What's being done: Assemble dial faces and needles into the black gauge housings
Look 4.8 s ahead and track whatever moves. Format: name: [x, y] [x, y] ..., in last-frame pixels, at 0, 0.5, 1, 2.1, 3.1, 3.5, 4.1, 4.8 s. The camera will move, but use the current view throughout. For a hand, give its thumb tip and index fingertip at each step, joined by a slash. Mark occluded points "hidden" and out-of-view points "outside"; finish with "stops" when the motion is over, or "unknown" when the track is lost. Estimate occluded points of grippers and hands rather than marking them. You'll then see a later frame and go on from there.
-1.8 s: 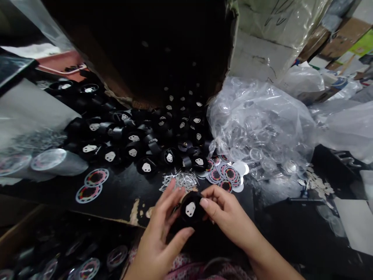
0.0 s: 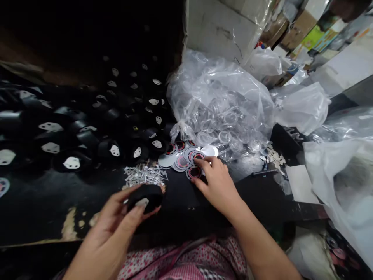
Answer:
black gauge housing: [145, 199] [153, 197] [168, 199] [137, 208] [125, 197] [136, 195] [163, 191] [165, 194]
round printed dial face: [195, 173] [184, 187] [170, 201] [136, 208] [124, 196] [136, 194] [165, 192] [167, 195]
small white gauge needle: hidden hidden hidden hidden hidden [162, 190] [166, 194] [166, 197]
left hand: [141, 202]/[138, 186] [139, 191]/[153, 180] [158, 201]/[163, 187] [133, 206]/[135, 192] [126, 193]/[133, 184] [135, 193]/[143, 183] [164, 192]/[165, 180] [167, 195]/[167, 185]
right hand: [194, 177]/[195, 160] [183, 183]/[181, 174] [174, 191]/[165, 191] [169, 182]/[169, 186] [162, 175]/[162, 177] [164, 191]/[167, 191] [171, 192]/[171, 198] [173, 195]/[174, 202]

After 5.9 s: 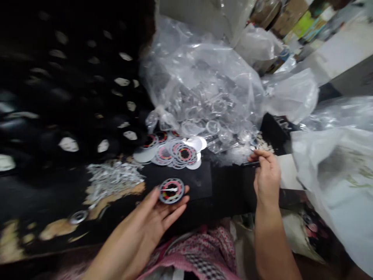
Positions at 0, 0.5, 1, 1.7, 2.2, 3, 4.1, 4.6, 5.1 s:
black gauge housing: [172, 191] [168, 186] [169, 187] [170, 188] [159, 189] [159, 188] [151, 195] [160, 203] [160, 208]
round printed dial face: [172, 191] [168, 184] [169, 185] [170, 187] [160, 189] [159, 187] [151, 194] [160, 203] [160, 206]
small white gauge needle: [171, 190] hidden hidden [169, 188] [165, 187] [158, 186] [151, 194] [153, 196] [154, 198]
clear plastic lens cover: hidden hidden hidden hidden hidden [189, 152] [193, 162] stops
left hand: [160, 185]/[175, 187] [169, 187]/[175, 182] [170, 188]/[176, 181] [158, 187]/[163, 178] [147, 193]/[155, 180] [147, 183]/[164, 180] [154, 189]/[159, 183] [165, 199]/[165, 188] [173, 205]/[176, 193]
right hand: [262, 156]/[258, 153] [168, 195]/[156, 217] [164, 199]/[147, 214] [212, 177]/[204, 175] [161, 189]/[164, 194] [177, 152]/[172, 144] [189, 170]/[189, 150] [169, 204]/[157, 199] [168, 207]/[157, 200]

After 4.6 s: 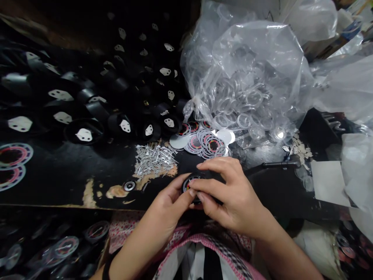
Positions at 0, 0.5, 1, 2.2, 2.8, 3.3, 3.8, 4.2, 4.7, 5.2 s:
black gauge housing: [192, 188] [192, 192] [190, 187] [174, 179] [186, 179] [192, 180] [204, 179] stops
round printed dial face: [192, 187] [192, 190] [190, 186] [176, 181] [186, 178] [192, 179] [204, 178] stops
small white gauge needle: [187, 181] [188, 183] [190, 185] hidden [186, 179] [195, 177] [203, 176] [207, 177] [206, 177] [204, 177]
thin black hand tool: [280, 165] [280, 165] [280, 165] [280, 165] [280, 165] [280, 165] [280, 165] [217, 179] [258, 166] [281, 158]
left hand: [196, 185]/[195, 175] [205, 192]/[205, 181] [191, 180]/[193, 177] [180, 178]/[172, 171] [188, 174]/[188, 170] [186, 179]/[187, 174] [195, 173]/[206, 177] [201, 174]/[209, 173] [207, 178]/[207, 173] [194, 173]/[202, 172]
right hand: [203, 191]/[192, 184] [201, 193]/[191, 184] [212, 189]/[201, 182] [189, 200]/[185, 190] [201, 196]/[190, 187] [199, 190]/[189, 179] [304, 160]/[300, 151] [238, 171]/[229, 183] unknown

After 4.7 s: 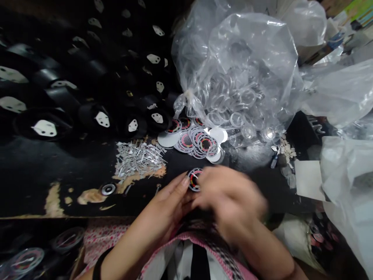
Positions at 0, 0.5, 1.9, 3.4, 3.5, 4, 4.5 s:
black gauge housing: [195, 180] [196, 180] [183, 177] hidden hidden hidden hidden
black gauge housing: [44, 126] [44, 126] [44, 126] [156, 181] [163, 181] [165, 181] [161, 171]
round printed dial face: [195, 180] [196, 179] [184, 177] hidden hidden hidden hidden
round printed dial face: hidden hidden [207, 143] [207, 143] [207, 143] [209, 146] [188, 167]
thin black hand tool: [250, 167] [271, 159] [266, 159] stops
clear plastic lens cover: [215, 154] [215, 154] [184, 175] hidden hidden hidden hidden
left hand: [199, 180]/[199, 174] [186, 175]/[194, 173] [186, 169]/[190, 158] unknown

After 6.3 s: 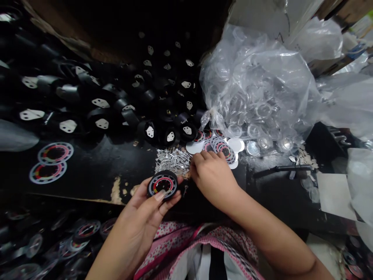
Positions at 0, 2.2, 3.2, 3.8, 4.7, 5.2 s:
black gauge housing: [163, 186] [209, 183] [222, 182] [215, 180] [214, 177] [214, 176]
round printed dial face: [163, 186] [214, 182] [225, 181] [221, 178] [221, 177] [218, 175]
small white gauge needle: hidden [210, 182] hidden [214, 179] [215, 178] [214, 174]
left hand: [167, 185]/[166, 177] [206, 176]/[206, 174] [226, 180]/[227, 179] [208, 173]/[212, 170] [214, 177]/[209, 168] [209, 172]/[213, 172]
right hand: [193, 165]/[193, 165] [317, 159]/[310, 156] [233, 189]/[231, 202] [300, 160]/[293, 157] [228, 167]/[227, 168] [257, 151]/[250, 144]

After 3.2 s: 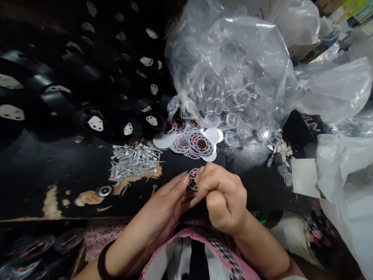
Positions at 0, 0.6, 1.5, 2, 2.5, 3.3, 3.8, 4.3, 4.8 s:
black gauge housing: [194, 180] [187, 177] [184, 174] [185, 173] [184, 175] hidden hidden hidden hidden
black gauge housing: [93, 122] [93, 122] [93, 122] [93, 122] [93, 122] [93, 122] [28, 111] [149, 169] [166, 171]
round printed dial face: [194, 179] [187, 177] [185, 176] [185, 172] [185, 177] hidden hidden hidden hidden
round printed dial face: hidden hidden hidden hidden hidden [195, 144] [205, 144] [187, 159] [165, 175]
clear plastic lens cover: hidden hidden hidden [235, 140] [186, 174] hidden hidden hidden hidden
left hand: [198, 177]/[200, 175] [177, 171]/[185, 167] [182, 176]/[180, 165] [179, 169]/[185, 168] [185, 180]/[185, 161] [63, 156]/[60, 133] [81, 141]/[112, 130] [139, 160]/[154, 158] [159, 174]/[166, 160]
right hand: [200, 189]/[197, 204] [274, 150]/[268, 147] [200, 162]/[199, 164] [232, 142]/[226, 136] [193, 161]/[190, 165] [148, 184]/[152, 194] [202, 147]/[205, 135] [188, 157]/[185, 148] [172, 167]/[178, 167]

